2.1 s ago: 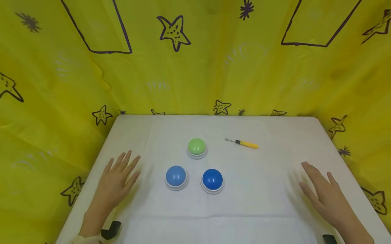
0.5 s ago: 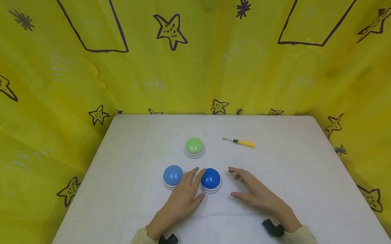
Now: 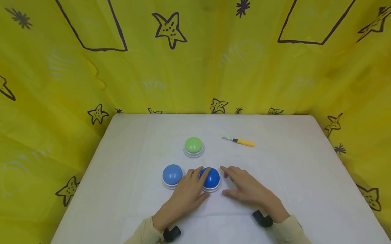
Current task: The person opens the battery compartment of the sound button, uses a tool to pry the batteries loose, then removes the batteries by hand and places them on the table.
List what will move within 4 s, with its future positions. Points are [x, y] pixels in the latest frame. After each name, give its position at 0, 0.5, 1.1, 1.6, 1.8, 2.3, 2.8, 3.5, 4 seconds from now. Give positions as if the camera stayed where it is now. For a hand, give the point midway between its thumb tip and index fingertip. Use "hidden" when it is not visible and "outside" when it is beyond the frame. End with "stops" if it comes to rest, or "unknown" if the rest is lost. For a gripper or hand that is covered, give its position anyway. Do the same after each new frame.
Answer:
dark blue sound button with white base: [211, 180] [211, 179] [212, 173] [213, 167] [212, 165] [213, 167] [213, 167] [210, 163] [209, 163]
left hand: [213, 182] [215, 179] [216, 171] [211, 163] [209, 159] [211, 162] [215, 163] [212, 159] [211, 161]
right hand: [224, 181] [221, 181] [224, 173] [225, 163] [224, 161] [222, 156] [224, 155] [217, 158] [217, 158]

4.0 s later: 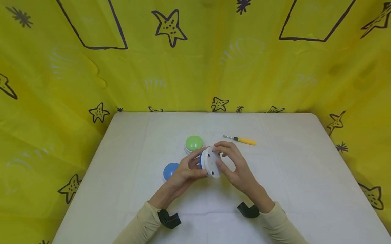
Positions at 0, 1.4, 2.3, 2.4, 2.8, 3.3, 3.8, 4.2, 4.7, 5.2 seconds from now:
dark blue sound button with white base: [210, 162] [211, 165] [209, 165] [208, 165] [206, 165] [206, 166] [205, 166] [205, 165] [207, 169] [204, 169]
small white battery cover: [214, 155] [217, 159] [224, 157] [227, 155] [234, 152] [241, 156] stops
red battery: hidden [213, 156] [211, 156] [210, 157] [208, 156] [207, 158] [206, 156] [206, 156] [208, 161] [205, 161]
red battery: hidden hidden [211, 160] [211, 160] [208, 161] [208, 162] [206, 160] [206, 160] [208, 165] [204, 165]
left hand: [212, 159] [213, 161] [209, 161] [208, 161] [207, 161] [206, 162] [206, 160] [203, 160] [204, 157] [202, 154]
right hand: [218, 157] [225, 160] [234, 156] [236, 156] [243, 153] [249, 155] [249, 156] [249, 156] [248, 144] [244, 141]

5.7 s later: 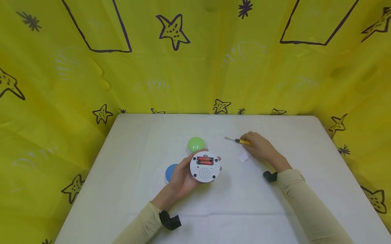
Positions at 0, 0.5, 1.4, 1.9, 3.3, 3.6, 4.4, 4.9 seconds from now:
dark blue sound button with white base: [205, 167] [203, 160] [206, 157] [207, 157] [204, 157] [204, 157] [207, 159] [214, 165]
yellow-handled screwdriver: [242, 142] [239, 144] [235, 148] [233, 148] [233, 152] [233, 153] [238, 153] [238, 153]
red battery: [205, 159] [203, 153] [206, 149] [207, 151] [205, 150] [204, 150] [207, 152] [215, 157]
red battery: [205, 163] [203, 156] [207, 153] [207, 154] [205, 153] [204, 154] [207, 155] [215, 160]
left hand: [204, 151] [201, 147] [204, 143] [204, 144] [201, 143] [202, 143] [204, 144] [212, 151]
right hand: [246, 144] [243, 146] [239, 150] [238, 150] [237, 154] [236, 155] [242, 155] [243, 154]

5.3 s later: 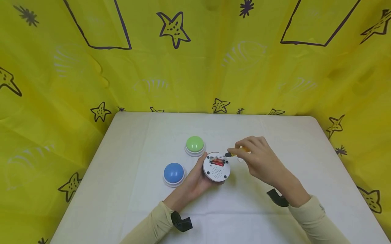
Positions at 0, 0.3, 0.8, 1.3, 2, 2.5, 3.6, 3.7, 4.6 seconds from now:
dark blue sound button with white base: [216, 167] [217, 168] [219, 175] [222, 176] [221, 177] [221, 178] [221, 179] [221, 179] [216, 170]
yellow-handled screwdriver: [233, 153] [231, 150] [231, 146] [235, 144] [234, 145] [234, 142] [243, 133] stops
red battery: [218, 161] [219, 161] [223, 169] [225, 172] [225, 172] [225, 173] [225, 174] [225, 174] [220, 164]
red battery: [217, 163] [218, 164] [222, 171] [224, 174] [223, 175] [224, 176] [223, 177] [223, 177] [218, 167]
left hand: [215, 153] [216, 153] [222, 159] [227, 162] [227, 163] [228, 164] [228, 165] [228, 165] [221, 156]
right hand: [240, 153] [241, 154] [238, 151] [236, 145] [232, 145] [234, 140] [248, 131] [248, 132] [247, 135]

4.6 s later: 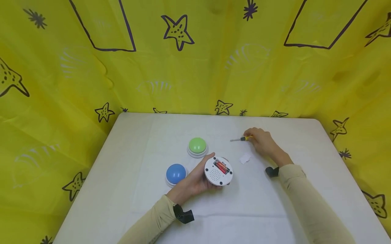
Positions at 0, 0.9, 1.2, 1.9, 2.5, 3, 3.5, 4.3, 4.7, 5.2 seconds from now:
red battery: [222, 165] [221, 163] [221, 162] [223, 162] [224, 163] [227, 158] [238, 149] [250, 148] stops
right hand: [250, 137] [241, 146] [235, 157] [229, 167] [230, 166] [233, 158] [243, 149] [255, 148] stops

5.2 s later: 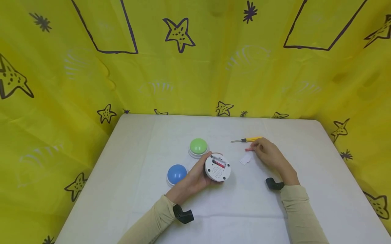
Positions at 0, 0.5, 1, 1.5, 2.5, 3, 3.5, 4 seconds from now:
right hand: [257, 148] [244, 149] [229, 161] [222, 166] stops

